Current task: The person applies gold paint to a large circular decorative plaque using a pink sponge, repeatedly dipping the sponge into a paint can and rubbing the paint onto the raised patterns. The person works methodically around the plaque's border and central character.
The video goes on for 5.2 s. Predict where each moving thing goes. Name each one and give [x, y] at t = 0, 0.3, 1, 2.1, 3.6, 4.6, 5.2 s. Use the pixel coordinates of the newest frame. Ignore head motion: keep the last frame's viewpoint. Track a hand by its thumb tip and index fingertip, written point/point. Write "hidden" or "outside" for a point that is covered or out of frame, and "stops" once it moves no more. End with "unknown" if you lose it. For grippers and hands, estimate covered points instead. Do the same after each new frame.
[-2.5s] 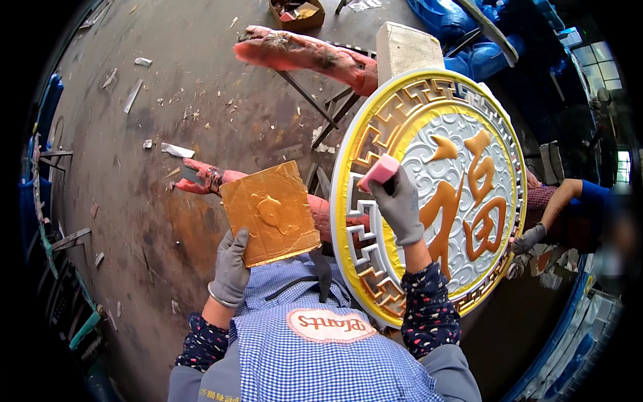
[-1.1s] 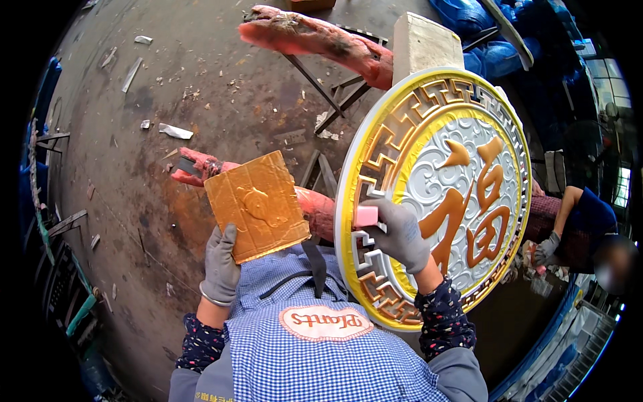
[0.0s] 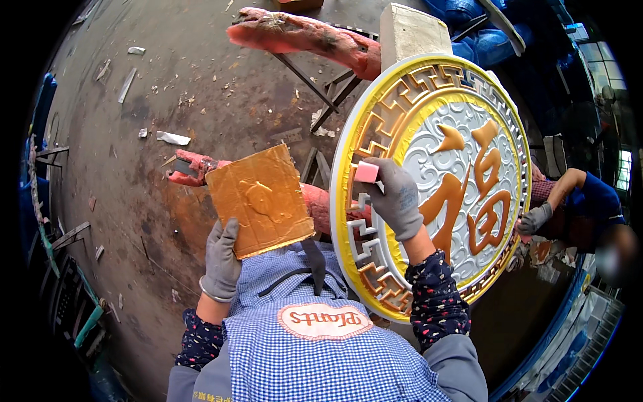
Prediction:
pink sponge: [367, 173] [362, 180] [363, 192] [370, 175] [414, 137] [395, 177] [410, 165]
right hand: [366, 180]/[369, 164] [365, 183]/[365, 166] [371, 190]/[366, 174] [373, 177]/[373, 163] [404, 150]/[412, 136] [391, 185]/[393, 170] [402, 173]/[408, 160]

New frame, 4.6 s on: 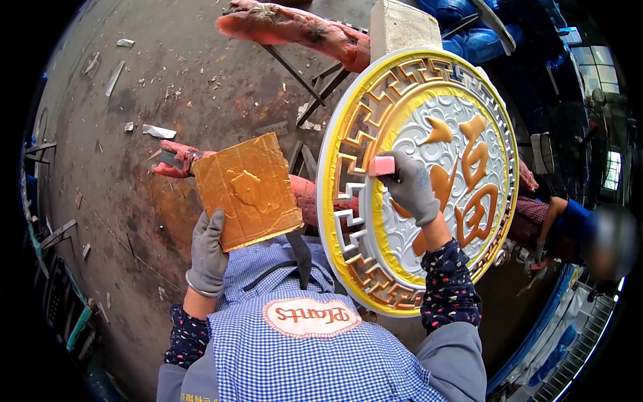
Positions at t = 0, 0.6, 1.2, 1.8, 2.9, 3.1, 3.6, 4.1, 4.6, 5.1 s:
pink sponge: [382, 167] [397, 154] [377, 219] [395, 143] [382, 173] [378, 189] [391, 260] [382, 230] [390, 246] [390, 275]
square cardboard palette coated in gold paint: [247, 191] [248, 193] [246, 193] [245, 193] [247, 224] [252, 239] [266, 259] [268, 270] stops
left hand: [215, 212]/[225, 199] [216, 213]/[226, 200] [215, 212]/[226, 200] [213, 214]/[224, 201] [218, 247]/[227, 232] [224, 264]/[233, 249] [240, 283]/[247, 267] [246, 295]/[253, 279] stops
right hand: [378, 174]/[380, 159] [389, 163]/[396, 149] [379, 222]/[374, 209] [387, 153]/[393, 140] [377, 185]/[381, 170] [376, 198]/[378, 184] [391, 260]/[386, 250] [381, 235]/[376, 225] [391, 253]/[384, 243] [396, 271]/[388, 265]

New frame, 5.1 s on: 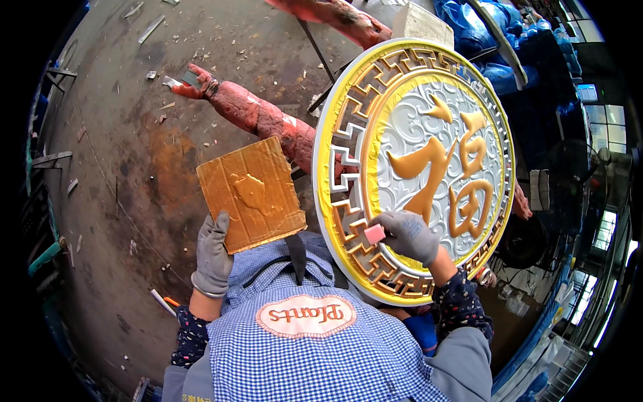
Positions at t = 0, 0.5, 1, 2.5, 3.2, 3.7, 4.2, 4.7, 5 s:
pink sponge: [375, 234] [317, 199] [302, 218] [385, 111] [383, 182] [380, 131] [374, 212] [373, 163] [373, 202]
square cardboard palette coated in gold paint: [251, 194] [273, 192] [275, 193] [264, 178] [264, 187] [262, 194] [268, 196] stops
left hand: [220, 213]/[233, 204] [244, 209]/[256, 199] [248, 210]/[261, 200] [234, 195]/[244, 188] [234, 204]/[246, 198] [233, 211]/[243, 203] [237, 213]/[248, 205] [235, 218]/[246, 208] [236, 219]/[247, 211]
right hand: [382, 232]/[375, 221] [309, 212]/[313, 188] [307, 227]/[297, 205] [381, 121]/[385, 111] [377, 191]/[378, 174] [375, 142]/[378, 130] [375, 216]/[371, 203] [373, 174]/[372, 157] [375, 206]/[371, 194]

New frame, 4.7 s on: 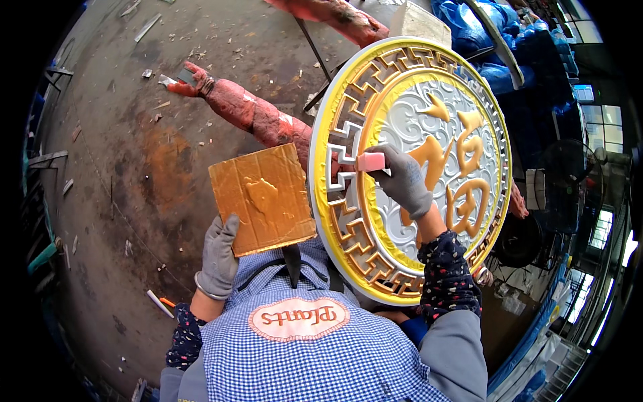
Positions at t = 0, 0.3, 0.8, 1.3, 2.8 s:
pink sponge: [371, 162] [370, 201] [383, 235] [377, 234] [390, 245]
square cardboard palette coated in gold paint: [262, 199] [263, 201] [266, 205] [267, 207] [282, 167]
left hand: [230, 218]/[242, 208] [232, 219]/[243, 211] [234, 221]/[245, 213] [235, 223]/[246, 213] [248, 183]/[257, 173]
right hand: [371, 173]/[370, 156] [372, 206]/[368, 194] [387, 237]/[380, 228] [382, 235]/[375, 227] [376, 255]/[386, 237]

